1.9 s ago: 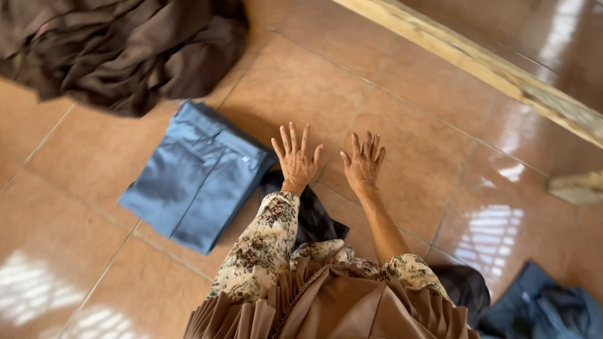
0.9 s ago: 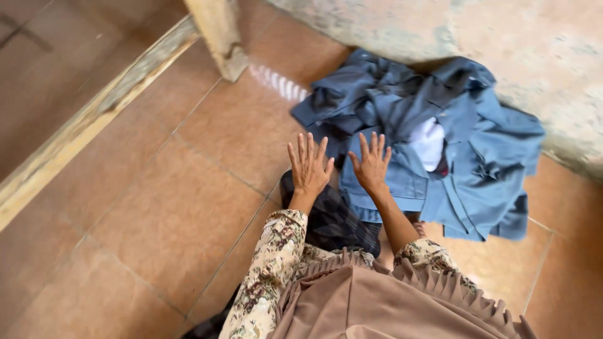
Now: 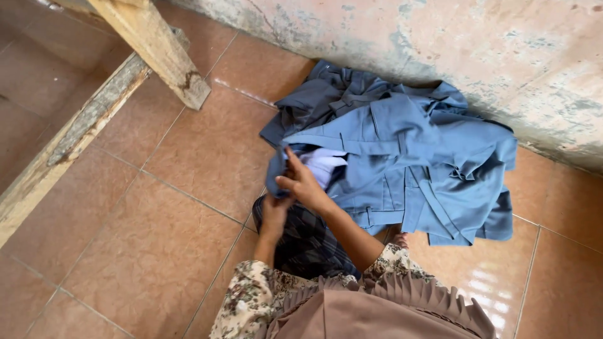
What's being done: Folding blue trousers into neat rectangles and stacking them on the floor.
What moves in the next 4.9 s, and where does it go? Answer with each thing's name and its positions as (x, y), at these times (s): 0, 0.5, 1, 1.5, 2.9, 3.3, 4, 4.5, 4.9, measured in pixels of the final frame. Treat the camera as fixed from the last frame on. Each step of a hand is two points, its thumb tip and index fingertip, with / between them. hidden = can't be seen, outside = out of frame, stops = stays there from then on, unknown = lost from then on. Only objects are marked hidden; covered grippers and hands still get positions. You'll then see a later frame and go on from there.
blue trousers: (391, 151) (372, 191) (366, 187) (352, 206) (332, 223) (337, 217) (284, 210) (198, 282) (180, 303)
left hand: (294, 197)/(286, 183) (247, 209)/(247, 198) (286, 207)/(279, 202) (235, 246)/(235, 248) (211, 256)/(212, 259) (215, 271)/(244, 282) (176, 264)/(177, 273) outside outside
right hand: (278, 182)/(286, 147) (361, 210)/(340, 199) (340, 182)/(340, 176) (262, 245)/(239, 225) (267, 257)/(246, 252) (279, 271)/(262, 263) (237, 264)/(217, 252) (208, 325)/(189, 328) (191, 335)/(185, 338)

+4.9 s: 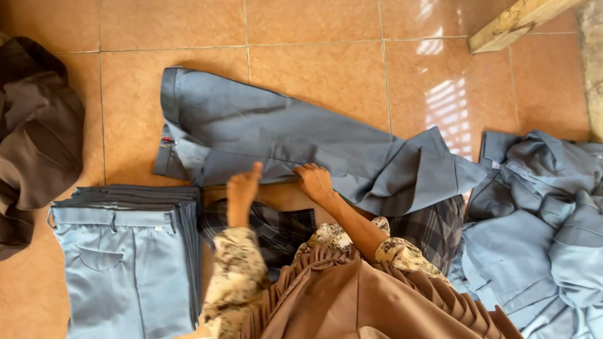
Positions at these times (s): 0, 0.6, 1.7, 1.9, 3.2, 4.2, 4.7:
blue trousers: (306, 146) (316, 145) (264, 145) (263, 146) (280, 128) (332, 132) (302, 133)
left hand: (254, 160)/(256, 182) (293, 156)/(288, 168) (222, 167)/(214, 182) (226, 170)/(214, 180) (202, 162)/(185, 165) (378, 164)/(373, 150) (295, 140)/(307, 142)
right hand: (302, 176)/(296, 172) (312, 177)/(308, 174) (342, 154)/(341, 134) (339, 156)/(339, 138) (400, 124)/(407, 120) (511, 112)/(515, 95) (341, 149)/(341, 120)

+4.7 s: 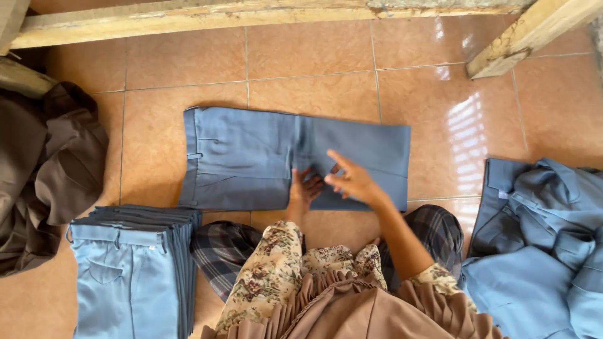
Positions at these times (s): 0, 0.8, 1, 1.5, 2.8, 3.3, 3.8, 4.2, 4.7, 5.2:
blue trousers: (297, 160) (297, 164) (342, 165) (321, 166) (284, 171) (328, 170) (321, 182) (309, 184) (103, 280) (143, 290)
left hand: (293, 167)/(308, 168) (300, 187)/(299, 173) (343, 200)/(343, 183) (275, 166)/(274, 180) (306, 171)/(279, 161) (312, 217)/(309, 223) (306, 222)/(292, 216) (267, 224)/(259, 208) outside outside
right hand: (326, 176)/(328, 149) (404, 175)/(405, 168) (430, 161)/(435, 148) (305, 195)/(307, 175) (318, 222)/(325, 206) (336, 217)/(348, 217) (373, 179)/(379, 180) (350, 153)/(363, 150) (138, 230)/(148, 198) (173, 260)/(177, 230)

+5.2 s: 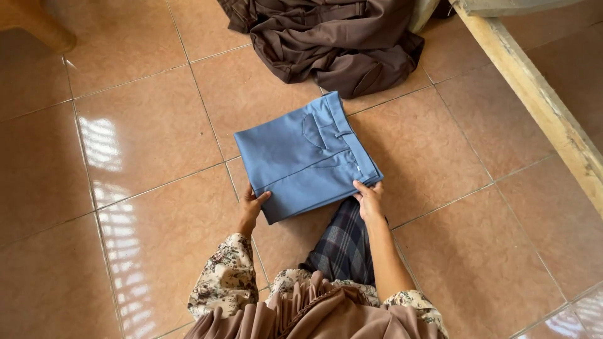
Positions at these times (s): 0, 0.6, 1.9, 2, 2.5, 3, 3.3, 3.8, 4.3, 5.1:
left hand: (268, 191)/(252, 175) (262, 176)/(247, 158) (463, 237)/(472, 219) (480, 260)/(491, 242) outside outside outside outside outside outside
right hand: (353, 180)/(374, 171) (376, 180)/(392, 165) (467, 249)/(490, 242) (483, 269)/(508, 267) outside outside outside outside outside outside

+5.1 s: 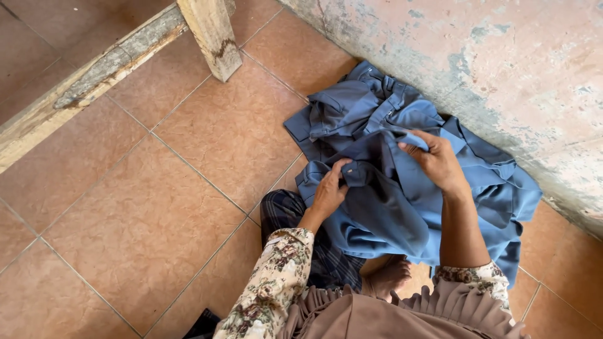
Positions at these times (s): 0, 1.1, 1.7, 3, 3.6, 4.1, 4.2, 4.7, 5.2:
blue trousers: (396, 193) (380, 192) (344, 172) (131, 280) (130, 276) (83, 293) (102, 297) (156, 272) (154, 272)
left hand: (347, 188)/(349, 159) (298, 149)/(297, 129) (196, 148)/(190, 139) (116, 307)/(159, 307) (64, 321)/(90, 304) outside outside (146, 317)/(126, 317) (186, 298)/(160, 296)
right hand: (402, 147)/(400, 139) (346, 183)/(341, 159) (390, 151)/(391, 148) (139, 298)/(139, 296) (244, 216)/(246, 218) (209, 200)/(180, 207) (211, 219)/(179, 230) (249, 216)/(256, 195) (234, 211)/(249, 195)

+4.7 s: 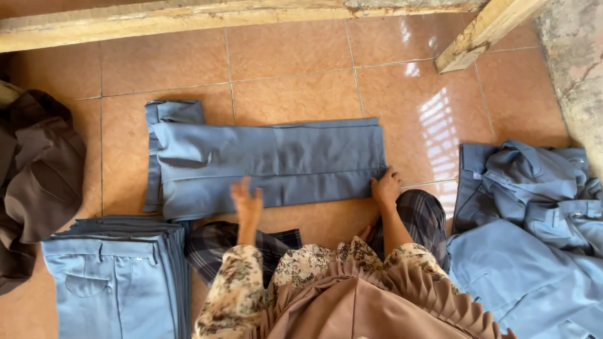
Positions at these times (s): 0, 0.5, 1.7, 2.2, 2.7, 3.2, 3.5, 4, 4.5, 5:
blue trousers: (264, 162) (265, 160) (264, 165) (262, 165) (276, 164) (311, 162) (279, 156) (265, 159) (295, 156) (319, 160)
left hand: (260, 188)/(248, 176) (279, 198)/(266, 181) (265, 199)/(249, 184) (266, 202)/(250, 186) (286, 201)/(274, 180) (380, 206)/(385, 195) (288, 168)/(301, 165) (272, 186)/(261, 175) (307, 196)/(302, 177) (288, 173)/(303, 176)
right hand: (372, 179)/(390, 168) (367, 166)/(382, 163) (371, 177)/(384, 176) (383, 170)/(387, 167) (410, 162)/(415, 158) (462, 139)/(467, 130) (316, 175)/(315, 154) (370, 177)/(380, 170) (396, 159)/(397, 151) (310, 174)/(315, 149)

